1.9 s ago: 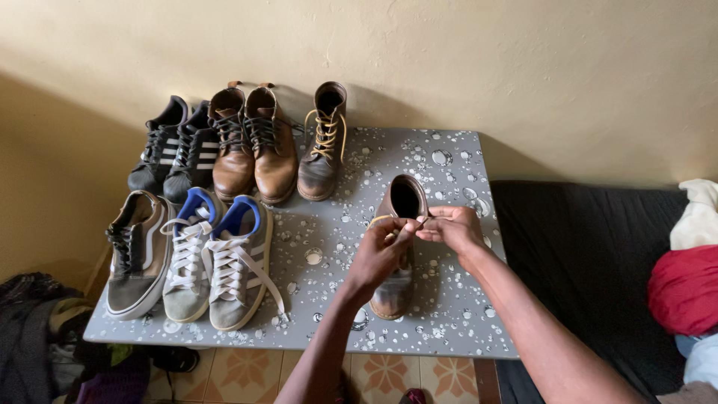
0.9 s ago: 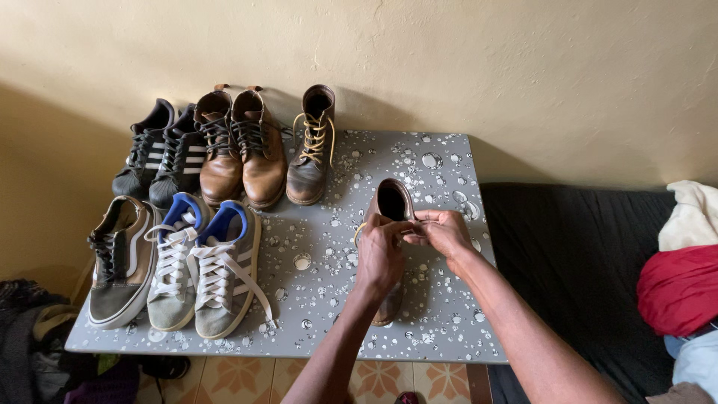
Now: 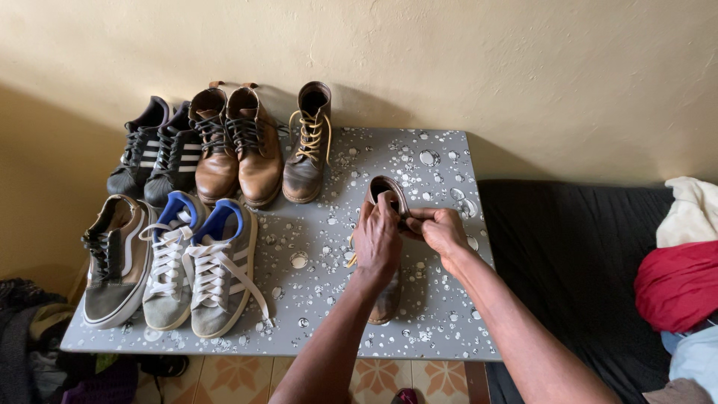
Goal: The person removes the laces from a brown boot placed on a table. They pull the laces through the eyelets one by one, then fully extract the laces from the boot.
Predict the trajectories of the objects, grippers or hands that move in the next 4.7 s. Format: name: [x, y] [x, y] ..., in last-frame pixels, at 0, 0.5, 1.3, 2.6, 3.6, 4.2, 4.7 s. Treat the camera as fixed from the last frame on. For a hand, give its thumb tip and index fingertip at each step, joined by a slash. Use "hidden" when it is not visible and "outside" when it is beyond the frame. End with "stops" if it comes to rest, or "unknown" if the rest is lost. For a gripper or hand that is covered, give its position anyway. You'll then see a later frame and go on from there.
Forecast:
yellow bootlace: [353, 258] [353, 248] [379, 240] [378, 241] [376, 237] [383, 230] [383, 230]
left hand: [393, 223]/[390, 199] [391, 217]/[390, 196] [372, 218]/[379, 214] [344, 237]/[345, 206] [337, 231]/[336, 223] [355, 240]/[343, 209] [379, 305]/[352, 274]
right hand: [408, 221]/[401, 215] [411, 224]/[401, 217] [432, 229]/[421, 232] [421, 231]/[424, 211] [422, 233]/[418, 215] [383, 225]/[388, 208] [391, 208]/[393, 209]

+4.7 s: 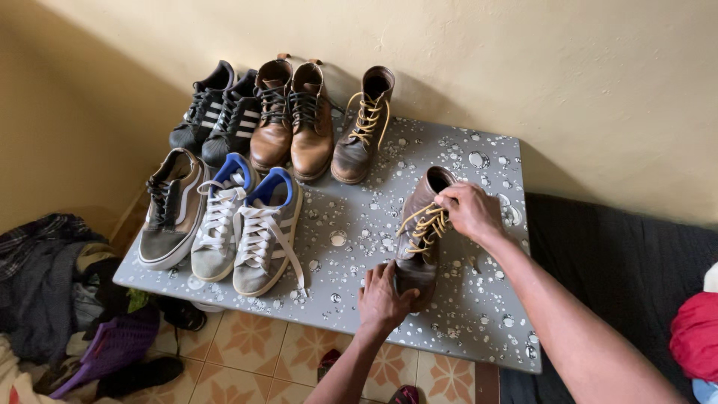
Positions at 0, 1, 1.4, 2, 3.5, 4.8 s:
dark brown leather boot: [422, 240] [423, 240] [429, 236] [429, 224] [386, 255] [430, 249]
yellow bootlace: [425, 226] [425, 226] [425, 226] [425, 226] [425, 226] [437, 241]
left hand: [415, 294]/[391, 260] [413, 315]/[387, 266] [423, 302]/[393, 260] [370, 224]/[349, 216] [364, 277]/[353, 284] [419, 297]/[397, 289]
right hand: [441, 201]/[442, 203] [442, 221]/[436, 198] [474, 258]/[472, 233] [426, 266]/[442, 258] [389, 180]/[383, 168] [463, 237]/[471, 214]

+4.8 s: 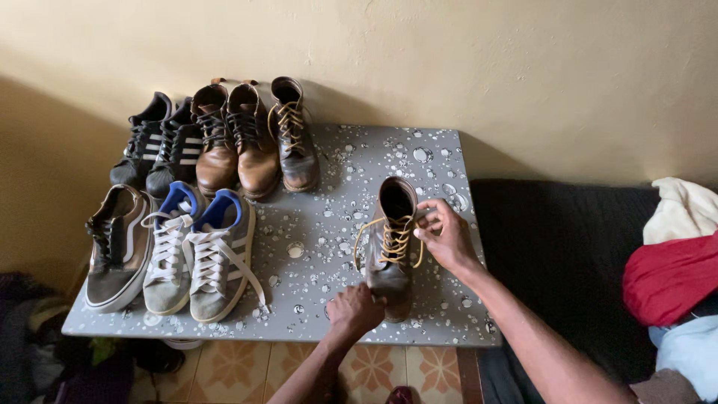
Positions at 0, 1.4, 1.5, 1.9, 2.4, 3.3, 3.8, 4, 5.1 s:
dark brown leather boot: [392, 249] [397, 262] [397, 262] [395, 263] [399, 261] [397, 260] [399, 261] [401, 260] [393, 265]
yellow bootlace: [395, 239] [403, 240] [403, 243] [400, 255] [411, 241] [403, 258] [411, 253] [417, 255] [395, 259]
left hand: [387, 298]/[366, 294] [386, 227]/[384, 234] [389, 228]/[386, 235] [388, 228]/[384, 234] [389, 224]/[386, 232] [386, 229]/[384, 232] [390, 228]/[383, 213] [409, 232]/[408, 221] [375, 207]/[387, 203]
right hand: [416, 231]/[420, 208] [432, 236]/[424, 225] [422, 228]/[416, 215] [405, 234]/[400, 226] [462, 235]/[458, 225] [407, 225]/[393, 225] [429, 213]/[420, 197] [425, 216]/[427, 201] [418, 228]/[418, 209]

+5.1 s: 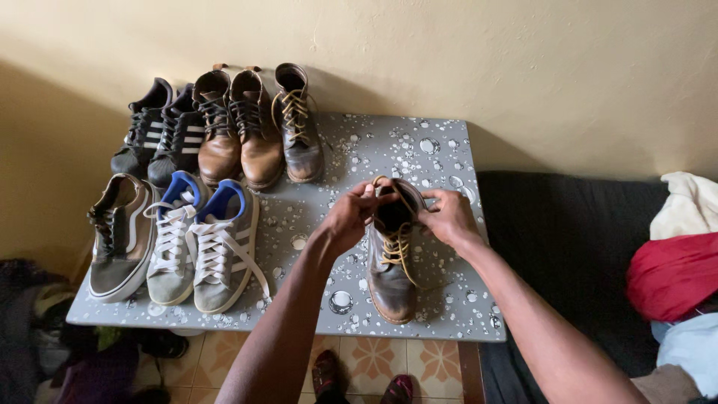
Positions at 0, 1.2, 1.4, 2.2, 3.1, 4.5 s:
yellow bootlace: [395, 246] [397, 257] [395, 258] [394, 252] [408, 265] [401, 250]
left hand: [377, 192]/[390, 188] [415, 227]/[418, 206] [415, 221]/[428, 201] [411, 212]/[404, 207] [412, 227]/[414, 217] [411, 192]/[413, 198]
right hand: [420, 215]/[421, 196] [418, 220]/[415, 201] [422, 222]/[416, 204] [411, 216]/[411, 208] [421, 217]/[416, 236] [426, 215]/[423, 234]

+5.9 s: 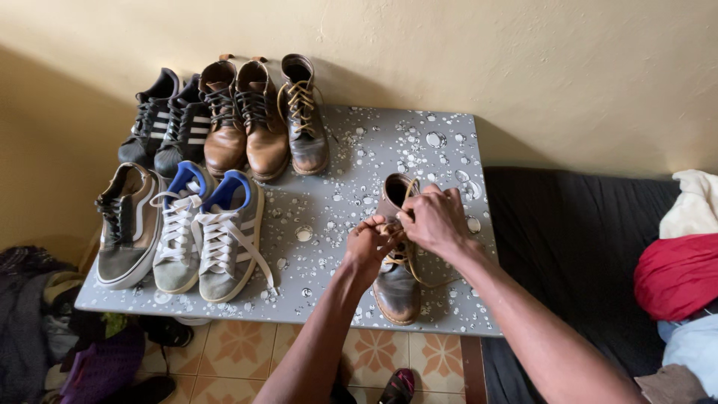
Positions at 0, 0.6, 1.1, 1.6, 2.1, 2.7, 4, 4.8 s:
left hand: [380, 229]/[384, 220] [363, 226]/[373, 209] [365, 223]/[378, 237] [373, 255]/[370, 276] [387, 233]/[390, 232] [366, 235]/[376, 239] [390, 224]/[401, 211] [383, 230]/[398, 205]
right hand: [399, 217]/[406, 214] [410, 212]/[416, 213] [417, 208]/[422, 209] [408, 217]/[412, 215] [396, 230]/[403, 224] [401, 225]/[403, 210] [429, 230]/[424, 228] [461, 216]/[440, 251]

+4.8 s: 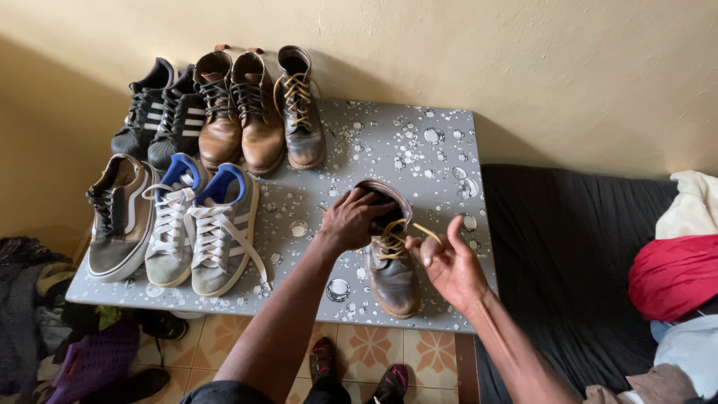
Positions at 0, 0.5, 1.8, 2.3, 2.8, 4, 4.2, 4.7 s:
dark brown leather boot: [390, 251] [393, 243] [395, 226] stops
yellow bootlace: [393, 239] [400, 237] [394, 226] stops
left hand: [381, 229]/[397, 204] [389, 272]/[404, 248] [391, 302]/[412, 269] [393, 301]/[413, 267] [396, 255]/[391, 248] [407, 284]/[413, 246] stops
right hand: [460, 216]/[437, 252] [445, 238]/[441, 233] [418, 218]/[426, 213] [428, 220]/[415, 214] [410, 217]/[418, 219] [413, 223]/[437, 213] [413, 221]/[446, 198] [431, 258]/[423, 259]

